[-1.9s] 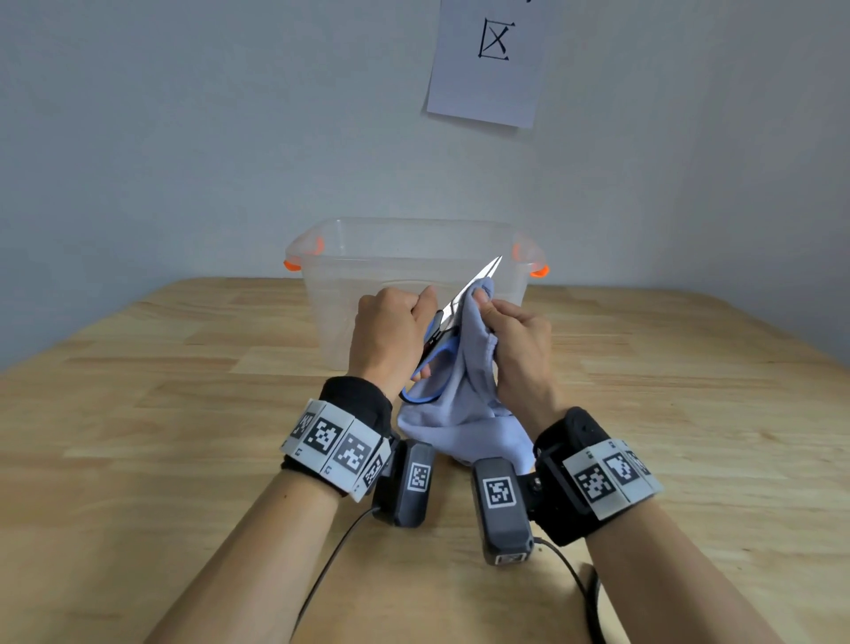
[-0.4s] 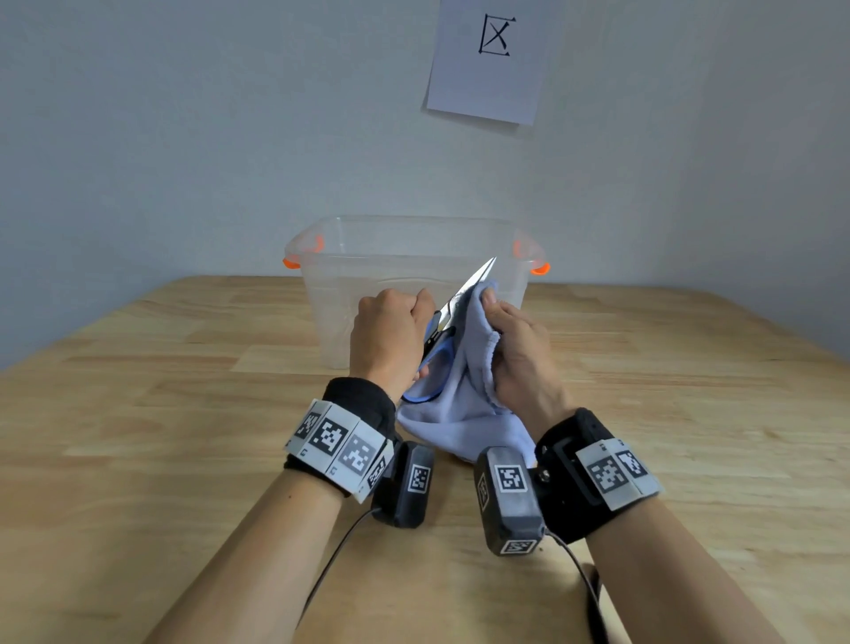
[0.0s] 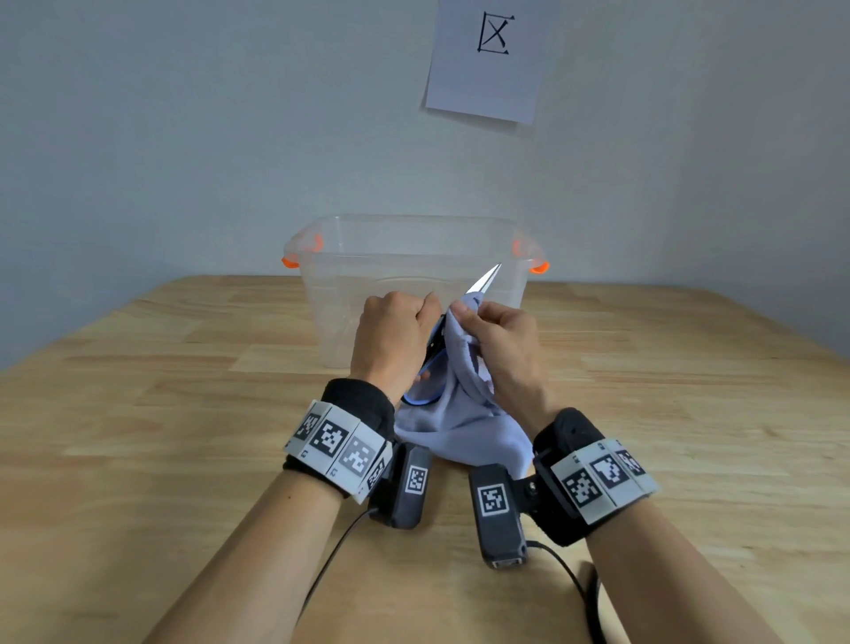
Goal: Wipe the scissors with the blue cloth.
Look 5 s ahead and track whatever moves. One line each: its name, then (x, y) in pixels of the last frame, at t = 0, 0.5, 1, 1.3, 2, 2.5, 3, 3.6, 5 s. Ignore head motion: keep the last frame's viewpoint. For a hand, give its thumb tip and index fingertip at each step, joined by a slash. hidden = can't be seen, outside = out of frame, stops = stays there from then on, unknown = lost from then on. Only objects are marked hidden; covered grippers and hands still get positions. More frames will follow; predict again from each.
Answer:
left hand: (429, 291)/(408, 338) (434, 301)/(418, 346) (415, 296)/(406, 342) (423, 295)/(411, 342) (431, 299)/(419, 349) (422, 299)/(409, 343) (427, 299)/(405, 341) (425, 295)/(408, 339) (411, 298)/(402, 338)
right hand: (457, 306)/(472, 334) (478, 286)/(472, 329) (486, 288)/(472, 293) (462, 297)/(447, 318) (480, 277)/(471, 332) (453, 300)/(447, 332) (480, 280)/(477, 328) (470, 288)/(453, 323) (445, 313)/(433, 320)

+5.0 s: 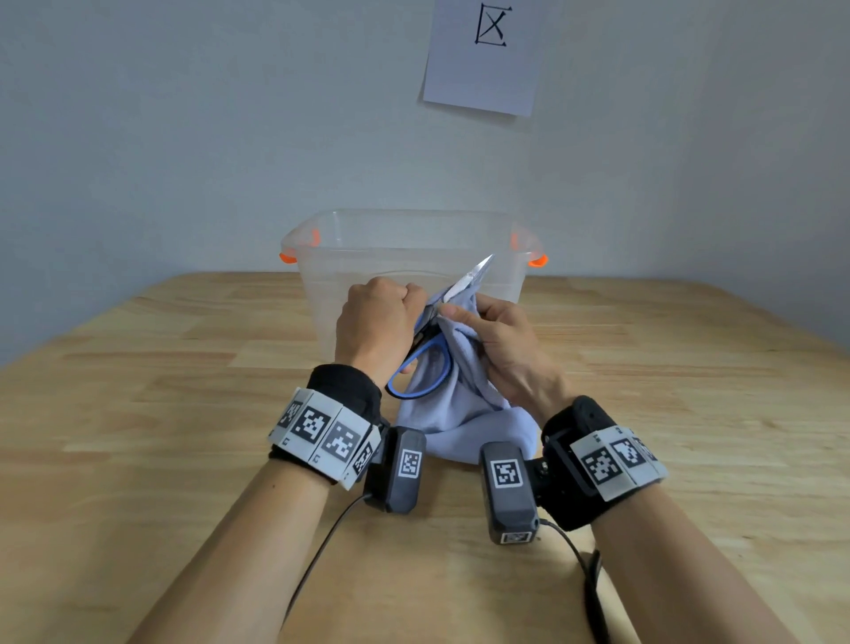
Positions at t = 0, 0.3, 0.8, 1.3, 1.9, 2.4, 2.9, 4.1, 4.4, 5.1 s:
right hand: (443, 306)/(431, 314) (462, 305)/(447, 313) (459, 313)/(441, 305) (447, 313)/(473, 345) (463, 308)/(446, 321) (444, 312)/(444, 341) (455, 306)/(440, 319) (433, 312)/(429, 335) (439, 293)/(456, 338) (452, 293)/(438, 316)

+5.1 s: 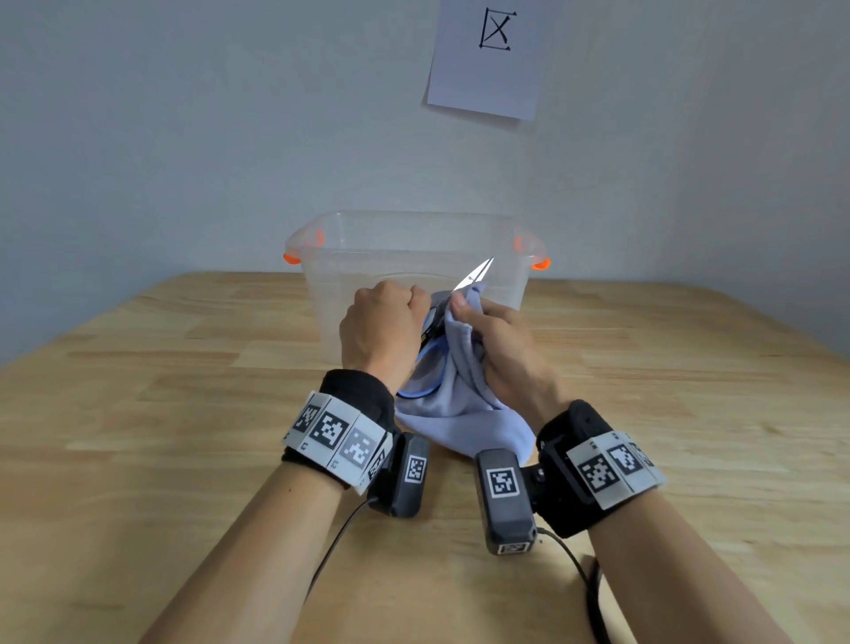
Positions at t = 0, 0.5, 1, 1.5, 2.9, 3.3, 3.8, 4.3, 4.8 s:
blue-handled scissors: (437, 321) (440, 322) (434, 318) (429, 330) (437, 322) (436, 320) (435, 329) (430, 339) (437, 342)
right hand: (456, 296)/(442, 319) (459, 310)/(450, 333) (477, 291)/(449, 315) (443, 304)/(439, 329) (465, 325)/(471, 332) (466, 316)/(449, 301) (455, 302)/(449, 311) (449, 304)/(441, 323) (457, 299)/(454, 314)

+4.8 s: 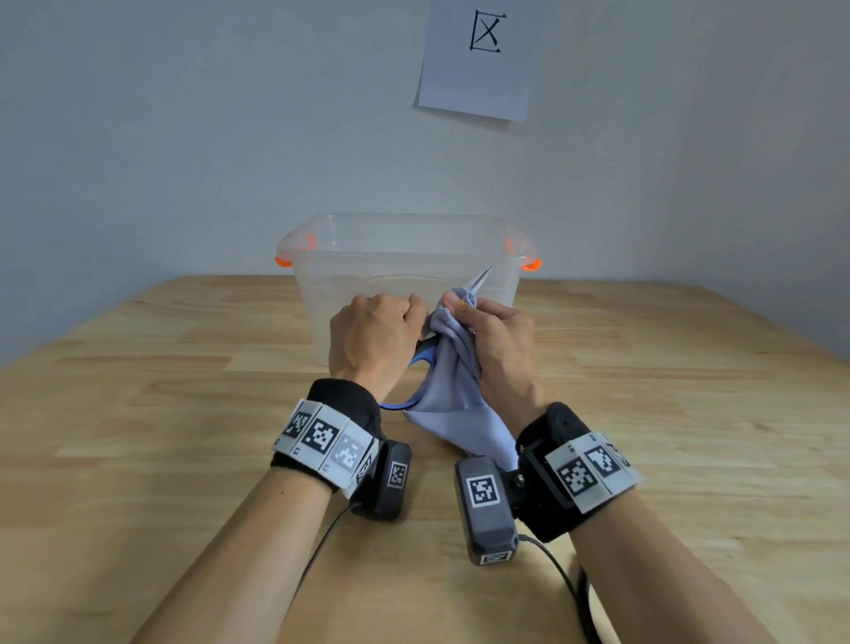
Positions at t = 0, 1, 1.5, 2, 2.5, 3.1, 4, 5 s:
blue-handled scissors: (428, 344) (440, 341) (419, 325) (420, 322) (421, 331) (439, 333) (439, 335) (426, 307)
light blue cloth: (458, 392) (485, 376) (489, 376) (461, 395) (457, 399) (471, 388) (489, 375) (472, 413)
left hand: (413, 293)/(396, 336) (423, 303)/(395, 344) (391, 290)/(382, 335) (392, 287)/(384, 333) (398, 296)/(383, 339) (414, 302)/(400, 339) (412, 308)/(395, 340) (405, 262)/(382, 321)
right hand: (448, 301)/(444, 316) (493, 292)/(485, 301) (499, 284)/(503, 310) (448, 307)/(444, 328) (444, 313)/(433, 330) (470, 310)/(462, 318) (502, 304)/(503, 312) (425, 327)/(414, 352)

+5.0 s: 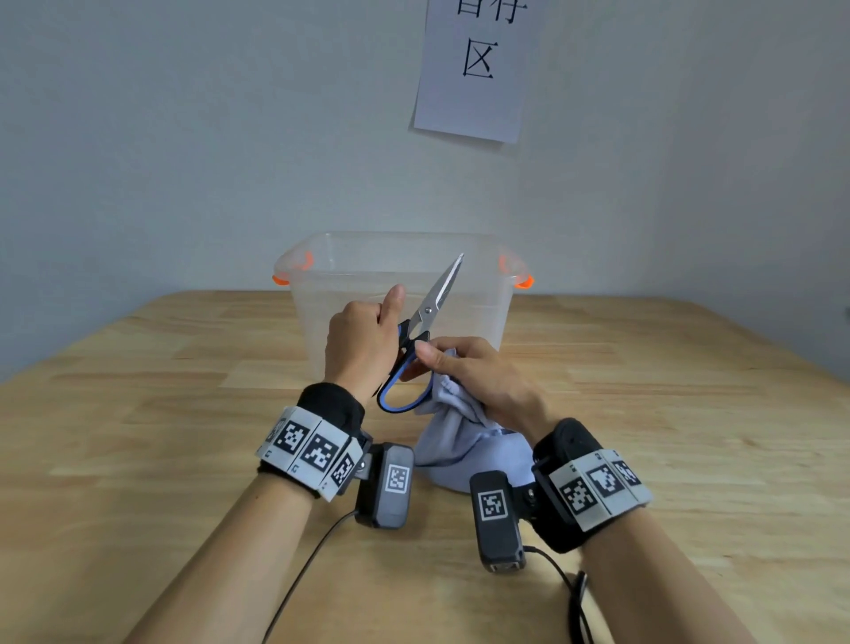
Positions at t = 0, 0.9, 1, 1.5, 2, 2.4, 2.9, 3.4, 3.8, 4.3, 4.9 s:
blue-handled scissors: (420, 327) (424, 326) (424, 326) (426, 328) (433, 327) (433, 328) (436, 343) (442, 352) (445, 357) (447, 359) (432, 347)
light blue cloth: (465, 432) (464, 425) (466, 416) (469, 428) (474, 393) (462, 390) (460, 398) (471, 382) (477, 379) stops
left hand: (399, 283)/(376, 340) (423, 311)/(407, 340) (424, 312)/(408, 339) (426, 312)/(411, 337) (436, 317)/(421, 337) (434, 309)/(419, 340) (436, 322)/(411, 357) (440, 331)/(412, 368) (445, 333)/(422, 365) (446, 336)/(418, 367) (432, 323)/(406, 356)
right hand: (418, 346)/(408, 370) (440, 332)/(430, 355) (451, 326)/(439, 344) (453, 353)/(476, 381) (477, 319)/(475, 321) (453, 319)/(440, 310) (441, 326)/(440, 320) (471, 316)/(469, 318) (487, 314)/(487, 316) (491, 318)/(500, 319) (503, 319)/(504, 325)

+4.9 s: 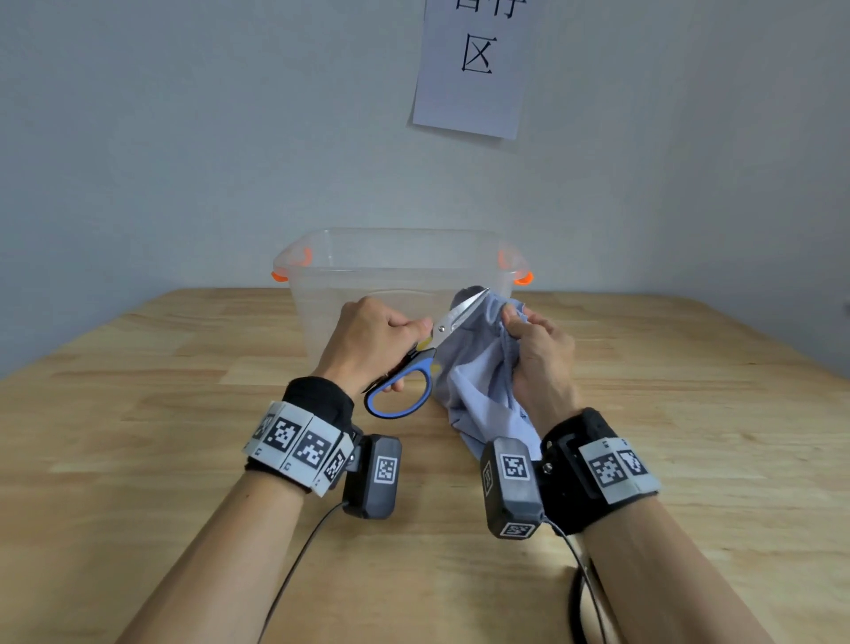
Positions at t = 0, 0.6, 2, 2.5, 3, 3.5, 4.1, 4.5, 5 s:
blue-handled scissors: (432, 343) (439, 352) (429, 316) (425, 305) (416, 312) (413, 321) (418, 325) (428, 328) (429, 328)
light blue cloth: (479, 376) (472, 381) (466, 409) (465, 419) (469, 413) (474, 407) (480, 399) (486, 394) (464, 399)
left hand: (432, 318)/(406, 352) (440, 331)/(420, 363) (422, 291)/(388, 337) (434, 292)/(425, 318) (411, 310)/(408, 330) (434, 326)/(375, 345) (447, 335)/(368, 345) (454, 339)/(374, 340) (457, 338)/(378, 340)
right hand: (502, 315)/(504, 320) (479, 317)/(467, 324) (449, 308)/(440, 332) (435, 327)/(429, 356) (443, 327)/(453, 361) (463, 338)/(460, 327) (479, 311)/(484, 342) (498, 289)/(523, 324) (468, 298)/(459, 313)

